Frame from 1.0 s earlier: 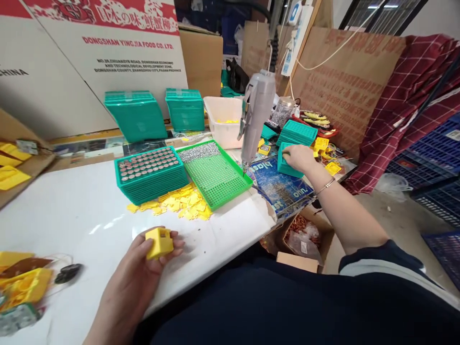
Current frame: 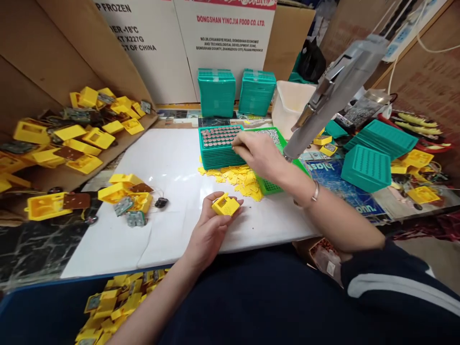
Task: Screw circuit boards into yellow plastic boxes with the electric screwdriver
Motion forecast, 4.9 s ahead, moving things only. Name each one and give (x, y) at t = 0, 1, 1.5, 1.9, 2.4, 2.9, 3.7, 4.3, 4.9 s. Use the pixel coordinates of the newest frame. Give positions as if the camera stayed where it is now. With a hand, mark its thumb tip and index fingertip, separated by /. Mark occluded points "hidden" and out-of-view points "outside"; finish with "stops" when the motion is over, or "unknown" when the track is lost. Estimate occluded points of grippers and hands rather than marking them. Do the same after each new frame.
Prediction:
yellow plastic box: (226, 205) (228, 208) (223, 202) (221, 203) (221, 206) (223, 207) (210, 211) (225, 213) (237, 208)
small yellow battery cover: hidden hidden hidden hidden hidden hidden (212, 172) (238, 206) (243, 205)
left hand: (231, 216)/(223, 194) (228, 200)/(230, 197) (228, 207)/(220, 192) (231, 210)/(224, 194) (229, 214)/(225, 197) (230, 216)/(226, 199) (211, 206)/(214, 201) (230, 206)/(232, 201) (242, 210)/(241, 198)
right hand: (236, 148)/(233, 152) (241, 147)/(237, 149) (227, 183)/(228, 184) (227, 201)/(228, 202) (226, 206)/(222, 208) (228, 204)/(223, 194) (218, 172)/(218, 173) (243, 214)/(239, 218) (241, 206)/(241, 202)

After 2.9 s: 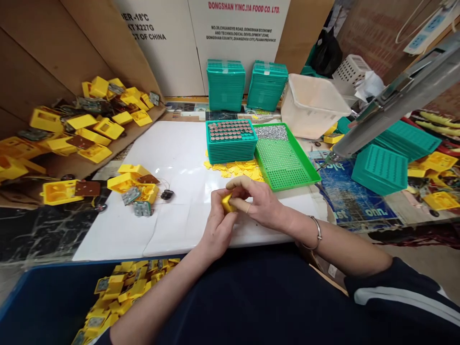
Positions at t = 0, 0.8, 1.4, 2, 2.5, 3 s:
grey electric screwdriver: (399, 96) (399, 96) (399, 96) (399, 96) (399, 96) (362, 84)
yellow plastic box: (228, 203) (215, 207) (231, 209) (243, 204) (244, 210) (250, 210)
small yellow battery cover: hidden (218, 168) (244, 202) (249, 202) (243, 208) (251, 207)
left hand: (235, 212)/(232, 195) (216, 201)/(219, 196) (235, 202)/(238, 197) (247, 206)/(246, 195) (248, 212)/(249, 200) (259, 203)/(256, 202)
right hand: (234, 200)/(228, 189) (224, 167)/(224, 169) (248, 211)/(244, 215) (247, 202)/(247, 199) (241, 205)/(239, 200) (333, 131)/(347, 97)

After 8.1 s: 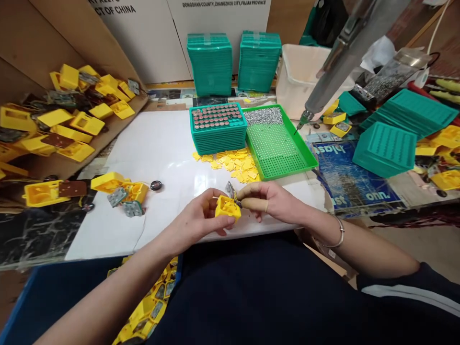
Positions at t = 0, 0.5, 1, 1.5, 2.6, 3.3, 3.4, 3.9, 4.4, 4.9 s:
grey electric screwdriver: (349, 53) (349, 53) (349, 53) (349, 53) (349, 53) (349, 53) (426, 43) (354, 74) (353, 73) (387, 68)
yellow plastic box: (228, 209) (229, 201) (229, 218) (227, 194) (234, 199) (235, 196) (238, 195) (254, 195) stops
small wired circuit board: (231, 191) (232, 180) (237, 192) (236, 208) (233, 199) (236, 196) (239, 195) (254, 195) stops
left hand: (237, 218)/(229, 203) (243, 211)/(238, 193) (238, 227)/(240, 206) (230, 196)/(231, 182) (230, 202)/(237, 185) (234, 195)/(238, 182) (238, 195)/(242, 182) (254, 194)/(258, 184) stops
right hand: (240, 204)/(235, 202) (236, 207)/(239, 211) (243, 191)/(237, 188) (245, 213)/(239, 209) (234, 199)/(229, 199) (351, 126)/(325, 136) (390, 93)/(361, 88) (308, 100)/(303, 104) (308, 99)/(307, 104) (294, 140)/(270, 143)

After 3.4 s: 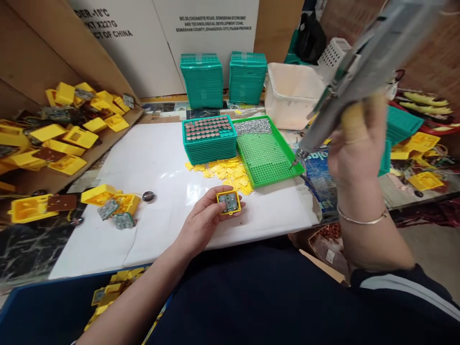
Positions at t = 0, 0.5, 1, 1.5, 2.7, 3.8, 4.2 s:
grey electric screwdriver: (370, 72) (325, 91) (325, 90) (338, 92) (367, 70) stops
yellow plastic box: (229, 202) (244, 202) (244, 202) (244, 202) (211, 202) (206, 204) (209, 201)
small wired circuit board: (229, 202) (244, 202) (244, 202) (244, 202) hidden hidden hidden
left hand: (228, 202)/(232, 189) (244, 201)/(248, 191) (243, 201)/(248, 191) (244, 202)/(247, 190) (215, 199)/(216, 195) (220, 209)/(210, 191) (218, 208)/(212, 189)
right hand: (351, 109)/(327, 105) (287, 113)/(285, 116) (288, 112)/(289, 116) (268, 152)/(253, 154) unknown

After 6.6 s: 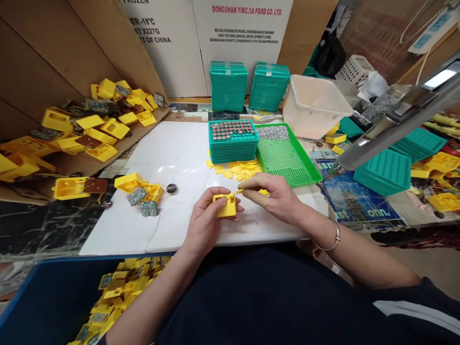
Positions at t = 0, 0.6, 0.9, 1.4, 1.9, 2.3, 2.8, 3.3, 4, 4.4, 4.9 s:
grey electric screwdriver: (406, 113) (406, 113) (406, 113) (406, 113) (406, 113) (380, 92) (358, 105) (368, 96) (379, 111) (373, 115) (382, 117)
yellow plastic box: (226, 205) (241, 203) (246, 201) (249, 206) (251, 206) (258, 206) (258, 205) stops
small yellow battery cover: (239, 192) (253, 195) (249, 199) (248, 204) (251, 202) (259, 203) (258, 202) stops
left hand: (228, 198)/(228, 193) (244, 198)/(245, 192) (252, 206)/(253, 193) (254, 212)/(258, 198) (259, 201)/(258, 197) (272, 201)/(265, 199) (269, 200)/(264, 199) (260, 198)/(261, 192) stops
right hand: (244, 192)/(240, 191) (258, 196)/(252, 195) (252, 204)/(251, 203) (247, 203)/(250, 198) unknown

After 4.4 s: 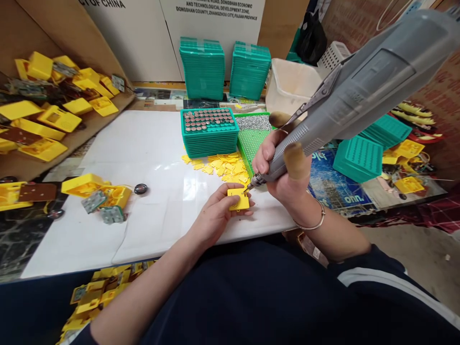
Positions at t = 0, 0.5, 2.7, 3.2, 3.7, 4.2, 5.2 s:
grey electric screwdriver: (356, 94) (365, 95) (358, 77) stops
yellow plastic box: (81, 185) (81, 185) (87, 176) (197, 240) (197, 240) (204, 242) (220, 200)
yellow plastic box: (117, 196) (117, 196) (159, 170) (198, 180) (186, 172) (180, 171) (180, 171)
small wired circuit board: (93, 201) (93, 201) (132, 171) (207, 208) (207, 208) (210, 210) (225, 185)
left hand: (242, 197)/(243, 188) (242, 196)/(243, 189) (108, 173)/(106, 167) (188, 202)/(196, 198) (191, 179)/(192, 178) (195, 250)/(205, 226) (232, 207)/(220, 190)
right hand: (289, 143)/(271, 157) (283, 153)/(269, 164) (177, 163)/(173, 164) (227, 191)/(228, 196) (234, 205)/(232, 208) stops

